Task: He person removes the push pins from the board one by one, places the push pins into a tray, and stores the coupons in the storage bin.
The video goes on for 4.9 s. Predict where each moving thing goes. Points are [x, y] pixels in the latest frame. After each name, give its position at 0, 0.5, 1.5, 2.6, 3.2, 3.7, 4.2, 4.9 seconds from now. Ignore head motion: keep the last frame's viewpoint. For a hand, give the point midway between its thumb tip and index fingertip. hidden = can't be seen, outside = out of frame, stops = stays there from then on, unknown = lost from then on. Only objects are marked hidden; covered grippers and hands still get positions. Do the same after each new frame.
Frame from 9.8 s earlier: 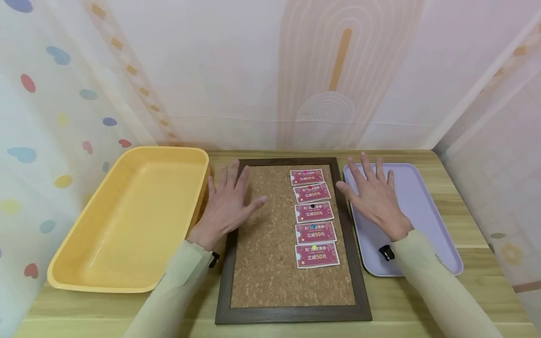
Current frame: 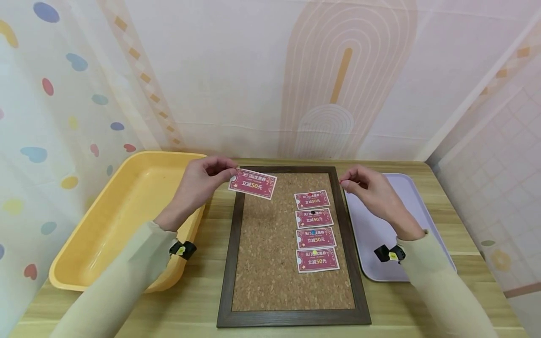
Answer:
pink coupon: [253, 183] [232, 187] [194, 185] [179, 191] [176, 197] stops
pink push pin: [341, 181] [354, 186] [373, 190] [375, 197] stops
left hand: [225, 170] [204, 172] [168, 176] [153, 185] [152, 192] [152, 193] [150, 192] [165, 174]
right hand: [328, 183] [342, 187] [360, 191] [363, 198] [362, 199] [361, 199] [361, 200] [356, 190]

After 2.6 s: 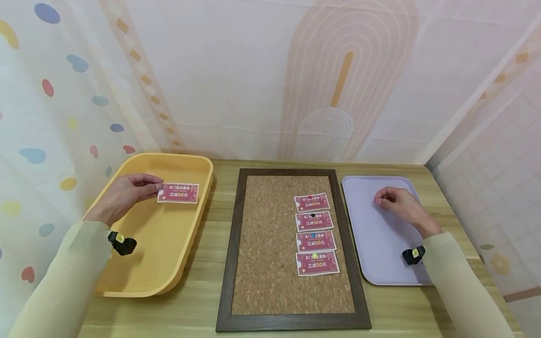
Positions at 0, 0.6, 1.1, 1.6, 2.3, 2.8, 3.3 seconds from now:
left hand: [152, 186] [151, 193] [151, 195] [149, 193] [165, 176] [206, 178] [247, 187]
right hand: [363, 201] [362, 202] [361, 202] [361, 202] [356, 193] [333, 190] [313, 191]

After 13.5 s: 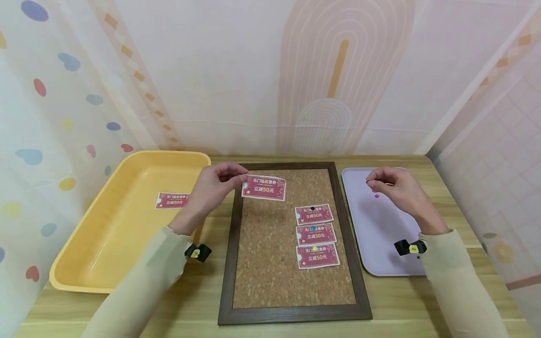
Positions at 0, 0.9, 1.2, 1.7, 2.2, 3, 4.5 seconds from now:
pink coupon: [264, 188] [218, 189] [203, 192] [180, 199] [174, 207] [171, 216] [173, 217]
red push pin: [368, 181] [377, 188] [379, 191] [380, 197] [380, 205] stops
left hand: [235, 176] [188, 179] [174, 182] [155, 190] [150, 197] [147, 208] [163, 180]
right hand: [354, 183] [364, 189] [367, 192] [369, 199] [368, 205] [366, 207] [363, 192]

